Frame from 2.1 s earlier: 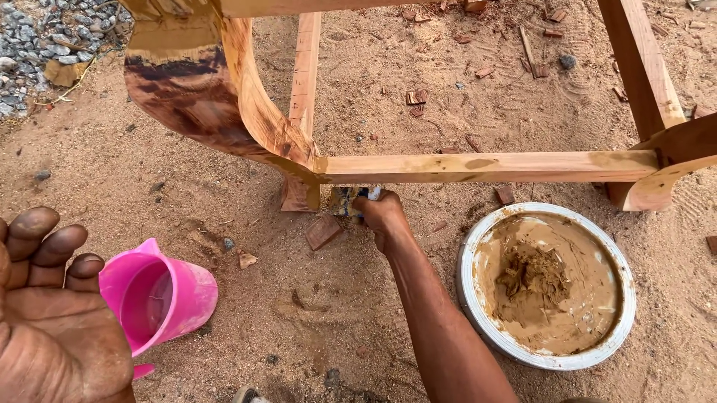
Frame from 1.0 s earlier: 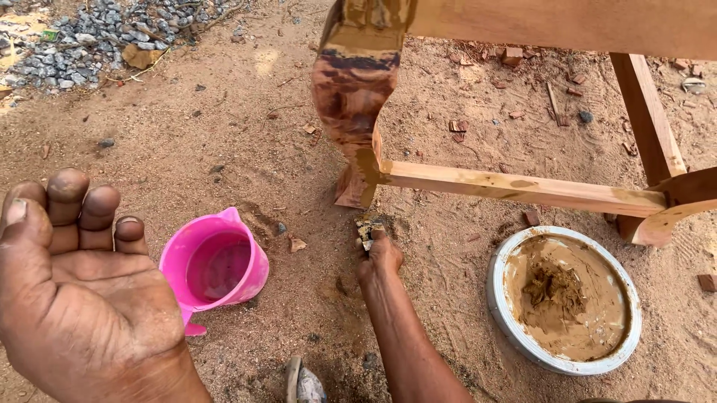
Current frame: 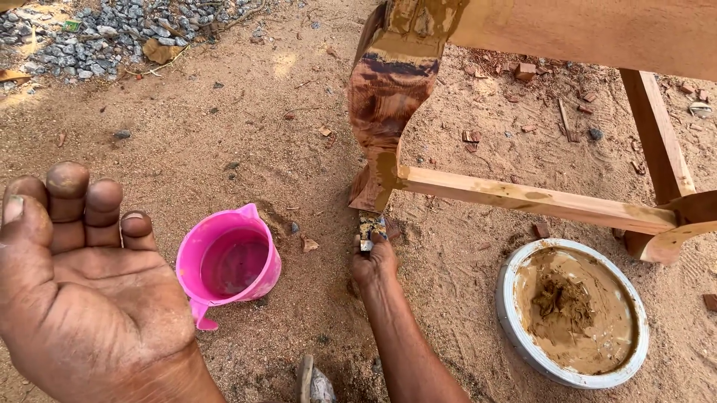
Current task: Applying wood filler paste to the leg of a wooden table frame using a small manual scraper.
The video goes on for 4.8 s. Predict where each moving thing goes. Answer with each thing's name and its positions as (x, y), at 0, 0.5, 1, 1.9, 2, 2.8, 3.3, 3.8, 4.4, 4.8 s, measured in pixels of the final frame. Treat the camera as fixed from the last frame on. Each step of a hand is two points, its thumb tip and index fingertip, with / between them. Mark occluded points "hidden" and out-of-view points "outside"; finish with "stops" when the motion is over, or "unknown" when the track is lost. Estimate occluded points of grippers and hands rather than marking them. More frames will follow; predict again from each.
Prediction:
small blue metal scraper: (372, 229) (372, 227) (369, 230) (562, 289) (560, 287) (579, 303) (560, 275) (423, 206) (411, 196) (401, 187)
left hand: (31, 220)/(44, 208) (24, 220)/(42, 203) (15, 217)/(32, 198) (417, 225)/(393, 185) (370, 215)/(346, 180) (315, 191)/(283, 159) (283, 177)/(255, 152) (149, 184)/(138, 168) (53, 183)/(78, 167) (64, 182)/(87, 167)
right hand: (376, 236)/(372, 234) (377, 235)/(373, 233) (374, 237)/(371, 236) (576, 294)/(563, 286) (572, 292)/(560, 287) (585, 306)/(573, 297) (573, 279)/(565, 270) (422, 215)/(426, 216) (405, 199)/(410, 195) (388, 180)/(399, 182)

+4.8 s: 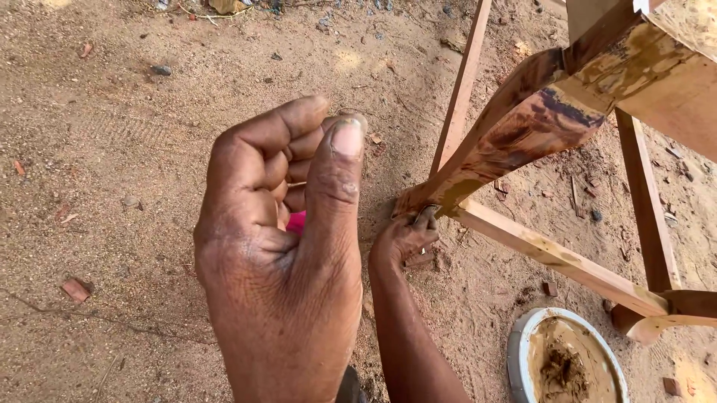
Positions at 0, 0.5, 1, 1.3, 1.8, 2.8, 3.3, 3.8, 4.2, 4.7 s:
small blue metal scraper: (426, 219) (406, 217) (429, 225) (409, 220) (428, 232) (430, 237) (402, 213) (422, 240) (414, 222) (399, 234)
left hand: (343, 132)/(319, 115) (346, 135)/(320, 117) (332, 140)/(305, 119) (343, 127)/(315, 106) (336, 137)/(311, 114) (334, 137)/(310, 122) (364, 127)/(337, 113) (347, 143)/(319, 120) stops
right hand: (417, 208)/(425, 213) (397, 221)/(406, 215) (425, 238)/(429, 211) (411, 237)/(410, 210) (422, 240)/(423, 239) (425, 243)/(427, 226) (405, 237)/(405, 211) (418, 246)/(420, 245) (420, 220)/(418, 216) (405, 235)/(400, 229)

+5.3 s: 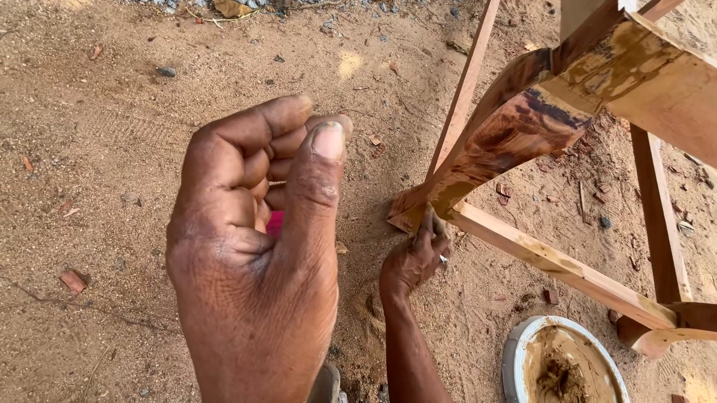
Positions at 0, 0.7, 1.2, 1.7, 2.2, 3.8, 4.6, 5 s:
small blue metal scraper: (435, 225) (413, 252) (407, 243) (418, 216) (408, 248) hidden (640, 390) (649, 390)
left hand: (329, 133)/(307, 115) (328, 149)/(302, 123) (334, 143)/(312, 122) (328, 148)/(303, 124) (324, 145)/(300, 127) (364, 126)/(343, 110) (415, 147)/(412, 135) (415, 154)/(414, 142)
right hand: (420, 233)/(425, 208) (405, 260)/(407, 247) (414, 243)/(410, 236) (424, 207)/(420, 201) (409, 247)/(406, 242) unknown

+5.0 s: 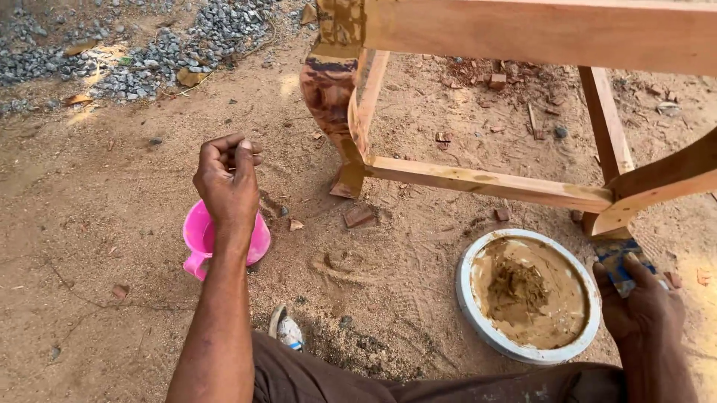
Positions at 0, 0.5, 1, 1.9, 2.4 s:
small blue metal scraper: (622, 263) (621, 252) (603, 255) (597, 236) (636, 244)
left hand: (245, 144)/(242, 138) (288, 164)/(286, 159) (323, 198)/(323, 192) (337, 240)/(328, 227) (362, 303)/(361, 294)
right hand: (633, 258)/(634, 258) (626, 253)/(628, 249) (608, 256)/(609, 250) (608, 239)/(606, 231) (651, 243)/(648, 244)

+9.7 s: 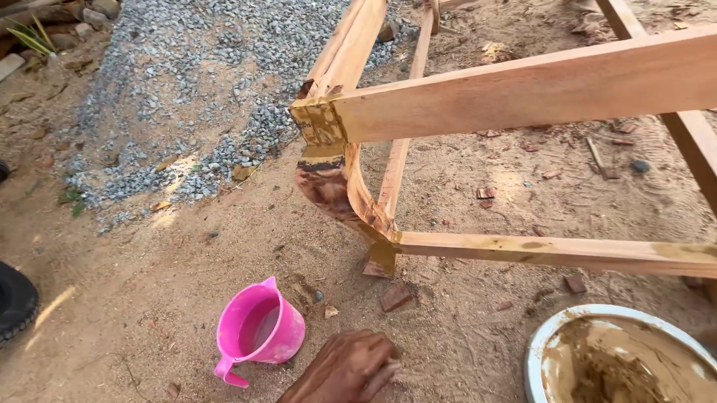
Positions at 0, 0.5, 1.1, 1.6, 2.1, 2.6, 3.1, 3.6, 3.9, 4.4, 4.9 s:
small blue metal scraper: hidden (578, 299) (561, 271) (562, 275) (522, 286) (390, 203) (370, 207) (378, 191) (380, 185) (372, 186) (377, 181)
left hand: (396, 368)/(389, 359) (364, 228)/(384, 203) (357, 223)/(379, 196) (400, 314)/(393, 285) (443, 349)/(423, 331) (438, 362)/(422, 356) (456, 394)/(439, 362) (474, 400)/(456, 366) (465, 391)/(450, 360) (457, 388)/(443, 373) (458, 389)/(442, 361)
right hand: (677, 331)/(666, 319) (591, 291)/(581, 286) (575, 275)/(574, 265) (579, 276)/(579, 262) (530, 291)/(526, 282) (391, 218)/(393, 205) (371, 209)/(366, 201) (378, 203)/(375, 187) (377, 197)/(373, 187) (369, 198)/(364, 188) (375, 194)/(369, 185)

